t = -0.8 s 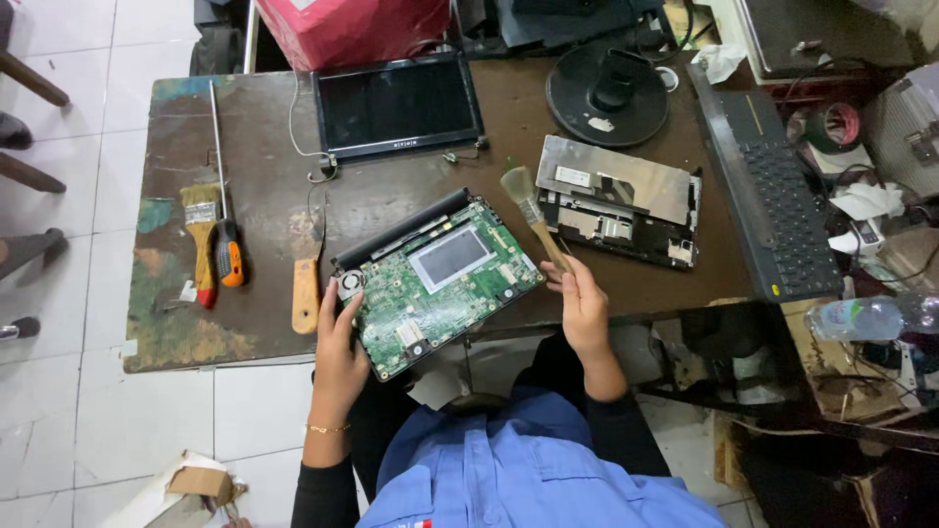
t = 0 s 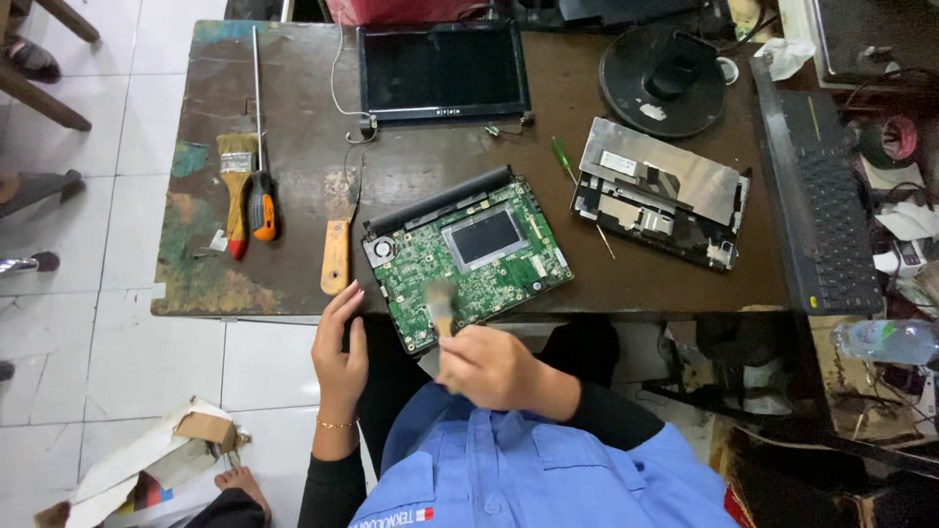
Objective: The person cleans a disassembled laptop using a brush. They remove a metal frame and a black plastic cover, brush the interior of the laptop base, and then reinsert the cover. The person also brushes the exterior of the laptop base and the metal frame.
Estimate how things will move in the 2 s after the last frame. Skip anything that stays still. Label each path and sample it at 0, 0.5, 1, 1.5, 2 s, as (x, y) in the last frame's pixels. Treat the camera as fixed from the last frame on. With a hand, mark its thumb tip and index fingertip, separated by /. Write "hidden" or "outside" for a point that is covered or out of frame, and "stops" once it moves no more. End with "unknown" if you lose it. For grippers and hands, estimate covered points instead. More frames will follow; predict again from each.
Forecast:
small wooden-handled brush with pale bristles: (443, 323) (582, 194) (601, 158) (594, 165) (425, 229)
left hand: (357, 317)/(362, 295) (379, 300)/(368, 276) (358, 308)/(355, 286) (424, 349)/(391, 298) (422, 350)/(369, 294)
right hand: (444, 375)/(437, 360) (586, 221)/(588, 217) (520, 189)/(521, 190) (516, 191)/(520, 191) (429, 256)/(418, 250)

